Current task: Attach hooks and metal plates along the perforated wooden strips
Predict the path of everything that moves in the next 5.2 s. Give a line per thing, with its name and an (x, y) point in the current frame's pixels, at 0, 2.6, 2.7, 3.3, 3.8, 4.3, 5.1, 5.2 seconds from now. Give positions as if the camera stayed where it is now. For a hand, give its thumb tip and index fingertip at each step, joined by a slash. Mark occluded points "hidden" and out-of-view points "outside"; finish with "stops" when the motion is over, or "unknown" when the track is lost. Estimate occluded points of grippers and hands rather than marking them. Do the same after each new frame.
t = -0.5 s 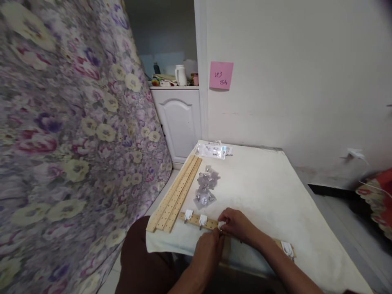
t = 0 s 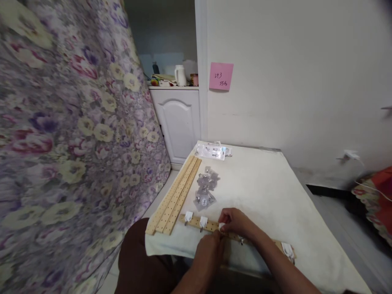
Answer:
right hand: (224, 232)/(221, 224) (232, 235)/(225, 225) (231, 235)/(225, 224) (234, 228)/(227, 225) (194, 214)/(189, 212) (189, 216)/(184, 214) (184, 222)/(183, 216) (184, 222)/(183, 216)

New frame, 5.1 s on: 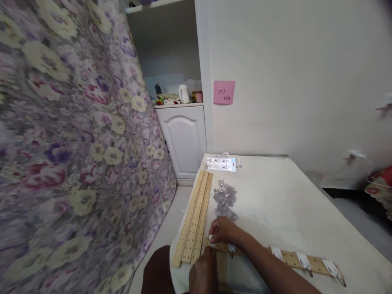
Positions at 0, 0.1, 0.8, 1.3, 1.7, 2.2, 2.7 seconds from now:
left hand: (213, 251)/(214, 254) (213, 252)/(214, 254) (214, 267)/(217, 268) (214, 267)/(215, 268) (214, 257)/(213, 259) (213, 251)/(215, 255) (213, 249)/(213, 251)
right hand: (213, 245)/(210, 237) (213, 245)/(210, 238) (238, 219)/(233, 219) (233, 241)/(226, 237) (215, 239)/(213, 238) (214, 236)/(213, 236) (210, 242)/(213, 236)

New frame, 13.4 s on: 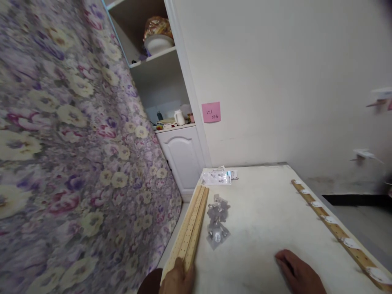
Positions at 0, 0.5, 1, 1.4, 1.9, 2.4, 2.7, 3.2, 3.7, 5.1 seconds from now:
plain perforated wooden strip: (198, 226) (224, 242) (254, 261) (255, 259) (261, 265) (253, 264) (257, 265) stops
clear adhesive hook: hidden hidden hidden hidden hidden hidden (215, 237) (215, 236) (211, 252) (210, 272)
right hand: (279, 259)/(278, 263) (285, 258)/(282, 256) (283, 265)/(282, 250) (277, 265)/(273, 245) (285, 276)/(281, 259) (262, 251)/(258, 246) (223, 236)/(218, 230) (224, 238)/(220, 237) (221, 265)/(217, 270) (217, 263)/(216, 256)

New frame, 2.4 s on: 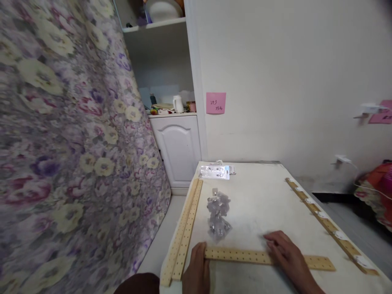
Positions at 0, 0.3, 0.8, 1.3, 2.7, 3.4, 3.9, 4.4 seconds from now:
clear adhesive hook: hidden (219, 232) (220, 231) (222, 248) (218, 268) (208, 256) stops
left hand: (205, 260)/(206, 245) (202, 262)/(203, 248) (203, 260)/(204, 247) (208, 262)/(211, 259) unknown
right hand: (269, 245)/(264, 240) (228, 231)/(221, 224) (229, 232)/(226, 232) (233, 261)/(230, 267) (226, 259)/(223, 252) (216, 247)/(208, 240) (213, 244)/(206, 243) (211, 242)/(206, 247)

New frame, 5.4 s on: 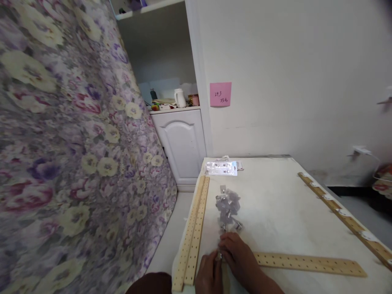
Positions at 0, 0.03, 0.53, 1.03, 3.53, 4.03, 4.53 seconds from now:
left hand: (218, 260)/(219, 254) (218, 260)/(219, 254) (217, 260)/(217, 253) (215, 264)/(217, 255) (217, 264)/(219, 263) unknown
right hand: (224, 251)/(219, 250) (224, 251)/(219, 250) (225, 250)/(220, 252) (238, 253)/(228, 249) unknown

